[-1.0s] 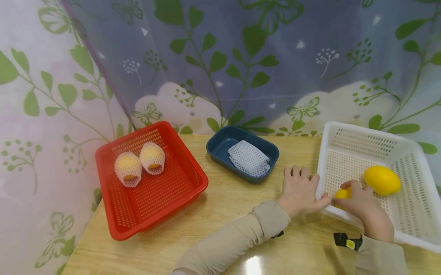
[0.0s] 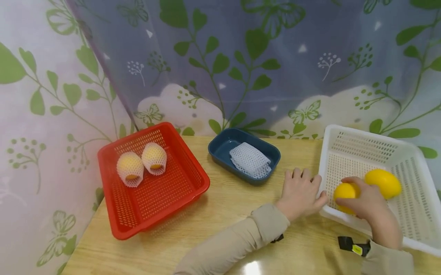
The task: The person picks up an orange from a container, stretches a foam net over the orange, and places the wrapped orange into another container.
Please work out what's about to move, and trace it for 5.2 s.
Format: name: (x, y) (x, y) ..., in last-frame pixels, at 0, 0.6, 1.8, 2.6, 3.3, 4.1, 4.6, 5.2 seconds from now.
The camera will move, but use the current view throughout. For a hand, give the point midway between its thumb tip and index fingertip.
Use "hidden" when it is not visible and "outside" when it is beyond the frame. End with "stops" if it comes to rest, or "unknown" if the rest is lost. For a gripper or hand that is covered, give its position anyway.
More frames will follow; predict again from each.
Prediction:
yellow-orange citrus fruit: (347, 197) (354, 187) (294, 190) (267, 209) (268, 210) (267, 214) stops
left hand: (313, 186) (304, 200) (271, 216) (267, 208) (268, 207) (269, 210) stops
right hand: (335, 186) (341, 179) (287, 185) (265, 203) (267, 197) (263, 206) (264, 203) (258, 184)

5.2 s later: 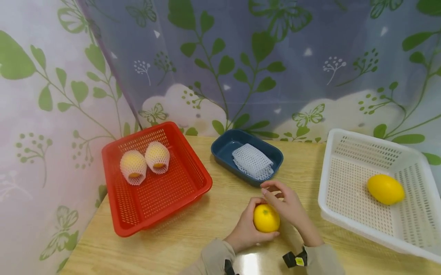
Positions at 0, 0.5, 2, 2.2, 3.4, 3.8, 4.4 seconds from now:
white foam net sleeve: (252, 159) (250, 159) (252, 152) (253, 148) (280, 151) (283, 157) (280, 168)
left hand: (271, 213) (272, 217) (269, 217) (269, 217) (269, 216) (269, 211) (261, 193)
right hand: (260, 185) (258, 160) (262, 159) (263, 157) (274, 167) (276, 172) (273, 186)

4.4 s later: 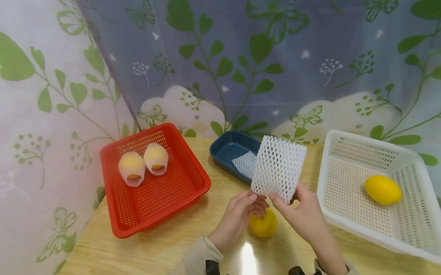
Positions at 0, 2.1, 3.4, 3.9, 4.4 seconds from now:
white foam net sleeve: (278, 169) (263, 206) (270, 215) (267, 218) (264, 221)
left hand: (259, 194) (252, 189) (250, 190) (247, 194) (249, 200)

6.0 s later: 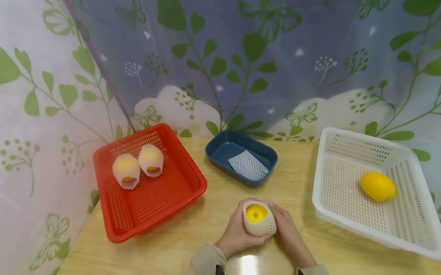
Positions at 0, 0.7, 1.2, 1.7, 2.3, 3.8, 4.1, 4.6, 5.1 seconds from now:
yellow-orange citrus fruit: (258, 218) (259, 216) (255, 215) (253, 214) (253, 214) (255, 209) stops
white foam net sleeve: (260, 219) (259, 219) (257, 217) (255, 216) (255, 217) (255, 212) (255, 212) stops
left hand: (261, 215) (261, 212) (258, 211) (256, 210) (253, 208) (246, 201) stops

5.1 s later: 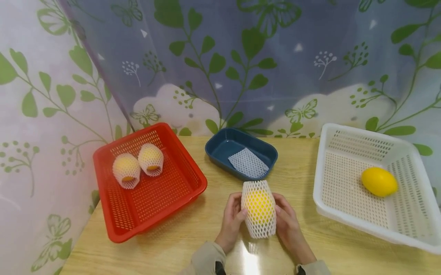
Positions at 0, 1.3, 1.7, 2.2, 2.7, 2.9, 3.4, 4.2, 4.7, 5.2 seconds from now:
yellow-orange citrus fruit: (258, 205) (259, 203) (256, 202) (261, 205) (261, 205) (260, 206) (255, 202) (229, 198) (183, 192) (147, 179)
white foam net sleeve: (259, 209) (259, 205) (256, 204) (261, 206) (261, 206) (260, 206) (256, 204) (231, 200) (185, 193) (150, 183)
left hand: (246, 198) (249, 197) (249, 197) (250, 198) (250, 197) (252, 199) (254, 197) (232, 192) (188, 185) (152, 173)
right hand: (269, 199) (269, 197) (271, 197) (271, 197) (271, 197) (269, 198) (264, 197) (255, 180) (223, 169) (197, 165)

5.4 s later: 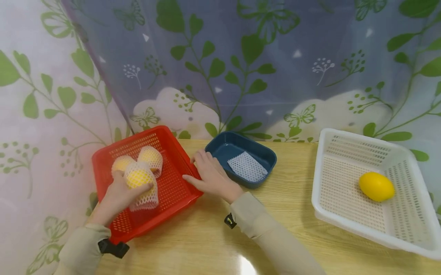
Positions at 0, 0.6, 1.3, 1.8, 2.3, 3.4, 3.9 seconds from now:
yellow-orange citrus fruit: (140, 180) (143, 194) (148, 192) (153, 192) (161, 190) stops
white foam net sleeve: (141, 186) (144, 199) (148, 195) (153, 194) (161, 192) stops
left hand: (142, 176) (144, 187) (146, 186) (148, 191) (151, 194) (239, 181) (275, 171)
right hand: (191, 169) (193, 170) (196, 170) (197, 171) (197, 170) (267, 152) (320, 149)

